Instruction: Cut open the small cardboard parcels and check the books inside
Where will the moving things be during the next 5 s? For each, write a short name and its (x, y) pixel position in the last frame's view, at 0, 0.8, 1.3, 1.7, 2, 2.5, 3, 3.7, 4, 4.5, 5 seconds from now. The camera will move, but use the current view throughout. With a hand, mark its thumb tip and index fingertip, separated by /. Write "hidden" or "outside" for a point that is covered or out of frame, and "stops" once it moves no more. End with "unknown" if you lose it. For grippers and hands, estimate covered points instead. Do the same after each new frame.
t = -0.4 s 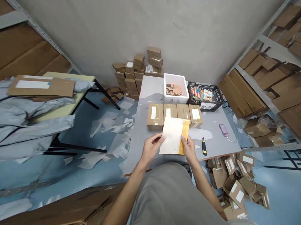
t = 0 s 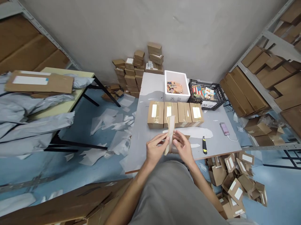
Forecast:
yellow booklet: (170, 134) (174, 137) (171, 131) (175, 133) (172, 134) (177, 130) (178, 136) (179, 134) (178, 135) (175, 135) (183, 132)
left hand: (170, 137)/(170, 133) (166, 138)/(168, 138) (166, 135)/(167, 135) (164, 138)/(163, 130) (160, 137)/(161, 138) (172, 144)/(178, 138) (166, 135)/(165, 132) (166, 135)/(166, 136) (167, 136)/(166, 135) (162, 133)/(165, 135) (192, 147)/(198, 145)
right hand: (174, 139)/(175, 131) (180, 135)/(176, 137) (176, 138)/(175, 132) (176, 137)/(174, 139) (176, 135)/(174, 135) (171, 142)/(171, 138) (182, 135)/(178, 135) (190, 133)/(191, 131) (187, 136)/(186, 135) (187, 134)/(184, 136) (187, 142)/(182, 139)

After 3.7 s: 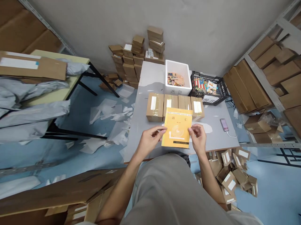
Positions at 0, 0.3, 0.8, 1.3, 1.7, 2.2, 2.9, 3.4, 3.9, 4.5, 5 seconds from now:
yellow booklet: (177, 128) (177, 129) (174, 129) (182, 126) (175, 118) (165, 123) (178, 138) (181, 79) stops
opened small cardboard box: (173, 145) (173, 145) (173, 145) (173, 145) (173, 145) (173, 145) (173, 145) (173, 145) (173, 145) (206, 166) (221, 194)
left hand: (165, 130)/(165, 130) (165, 131)/(165, 130) (160, 128)/(163, 129) (191, 142)/(197, 141) (168, 119)/(167, 115) unknown
right hand: (189, 128)/(191, 127) (187, 132)/(185, 130) (186, 130)/(183, 131) (186, 137)/(181, 134) (184, 124)/(183, 123) (172, 136)/(169, 133) (194, 139)/(191, 132) (200, 104)/(194, 103) (190, 140)/(187, 142) (198, 156)/(194, 149) (216, 188)/(215, 176)

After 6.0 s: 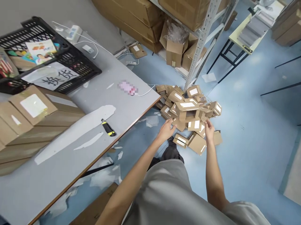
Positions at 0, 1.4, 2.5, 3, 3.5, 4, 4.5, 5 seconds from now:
sealed cardboard parcel with white labels: outside outside outside outside outside (34, 187) (60, 165) (69, 165)
left hand: (175, 125)/(174, 120) outside outside outside outside (25, 213)/outside (42, 194)/(18, 179) (56, 196)/(34, 192)
right hand: (205, 121)/(204, 119) (29, 222)/(51, 202) outside outside outside (13, 178)/(29, 171) (53, 166)/(73, 158) (62, 161)/(79, 155)

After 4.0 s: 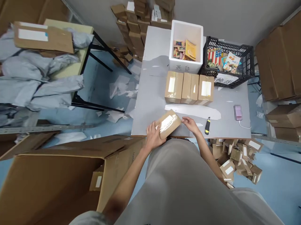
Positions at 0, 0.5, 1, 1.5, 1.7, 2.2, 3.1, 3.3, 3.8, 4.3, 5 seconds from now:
sealed cardboard parcel with white labels: (167, 124) (182, 123) (178, 125) (178, 125) (176, 125) (173, 125) (172, 128) (171, 127) (172, 128) (172, 126) (172, 124)
left hand: (164, 137)/(160, 122) (169, 133)/(173, 117) (168, 138)/(159, 123) (165, 128)/(163, 124) (163, 127)/(161, 123) (155, 128)/(157, 129) (153, 122)/(158, 122) (154, 122)/(158, 123) (157, 132)/(157, 126) unknown
right hand: (181, 120)/(181, 119) (191, 129)/(192, 128) (194, 129)/(192, 128) (192, 132)/(191, 127) (189, 130)/(189, 123) (189, 131)/(189, 129) (190, 126)/(190, 124) (188, 128)/(188, 126) (188, 134)/(188, 131) (186, 131)/(185, 128) (187, 126)/(186, 126)

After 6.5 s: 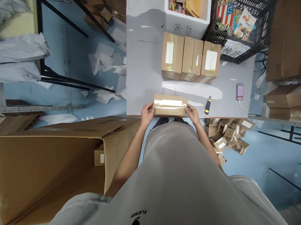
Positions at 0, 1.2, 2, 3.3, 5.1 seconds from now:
sealed cardboard parcel with white labels: (170, 106) (184, 107) (173, 105) (187, 95) (184, 97)
left hand: (155, 106)/(154, 103) (188, 123)/(189, 112) (159, 96)/(158, 97) (182, 114)/(186, 110) (172, 102)/(172, 102)
right hand: (183, 107)/(184, 104) (200, 106)/(197, 110) (185, 100)/(186, 98) (197, 98)/(194, 96) (195, 99)/(197, 96)

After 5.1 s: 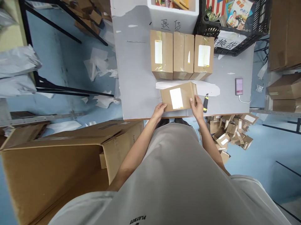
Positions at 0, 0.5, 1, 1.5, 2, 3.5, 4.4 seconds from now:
sealed cardboard parcel with white labels: (179, 97) (162, 105) (166, 104) (178, 102) (168, 103) (159, 106) (157, 106)
left hand: (167, 103)/(168, 103) (148, 109)/(147, 105) (158, 113)/(154, 109) (188, 117)/(184, 110) (163, 111)/(158, 107) (143, 103)/(142, 100) (155, 65)/(151, 63)
right hand: (190, 99)/(193, 95) (175, 107)/(173, 105) (181, 107)/(180, 103) (188, 106)/(187, 106) (184, 106)/(183, 104) (171, 107)/(175, 107) (200, 69)/(200, 69)

